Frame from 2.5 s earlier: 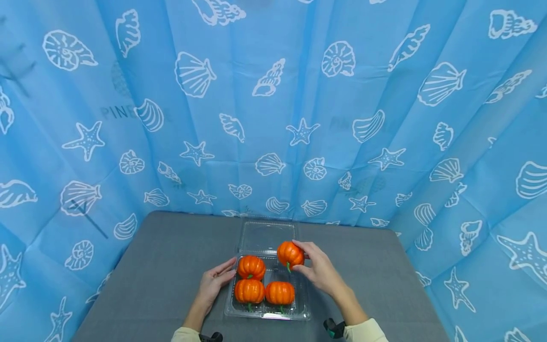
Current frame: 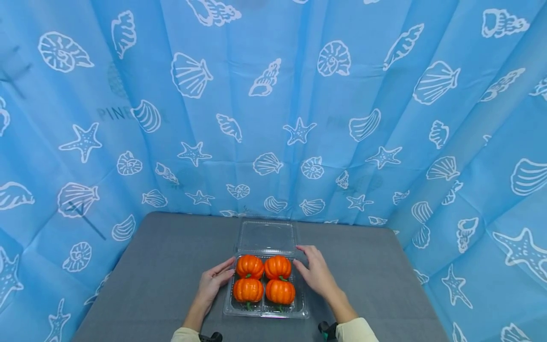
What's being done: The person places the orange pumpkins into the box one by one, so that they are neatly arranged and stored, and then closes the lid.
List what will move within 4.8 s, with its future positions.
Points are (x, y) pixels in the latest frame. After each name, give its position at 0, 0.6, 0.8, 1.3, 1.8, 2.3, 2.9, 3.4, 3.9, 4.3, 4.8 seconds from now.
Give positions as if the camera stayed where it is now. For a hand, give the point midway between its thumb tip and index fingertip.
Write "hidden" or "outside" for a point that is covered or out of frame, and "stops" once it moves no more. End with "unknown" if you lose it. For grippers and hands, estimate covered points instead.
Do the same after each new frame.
right hand: (299, 255) (307, 247) (305, 248) (304, 248) (305, 247) (305, 244) (305, 242) (308, 243) (309, 251) (310, 260) (309, 266)

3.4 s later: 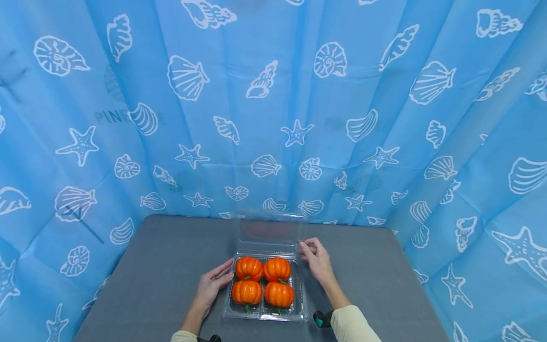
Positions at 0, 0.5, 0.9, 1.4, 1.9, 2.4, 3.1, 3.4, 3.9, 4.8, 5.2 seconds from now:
clear plastic box with hinged lid: (266, 281) (266, 281) (266, 283) (266, 284) (266, 286) (266, 285) (270, 268) (270, 260) stops
left hand: (239, 265) (239, 266) (239, 266) (234, 262) (237, 264) (237, 265) (241, 265) (240, 264) (239, 269) (243, 277) (242, 278)
right hand: (307, 244) (308, 253) (309, 261) (308, 267) (308, 271) (310, 277) (311, 276) (311, 268) (312, 270) (307, 282) (307, 284)

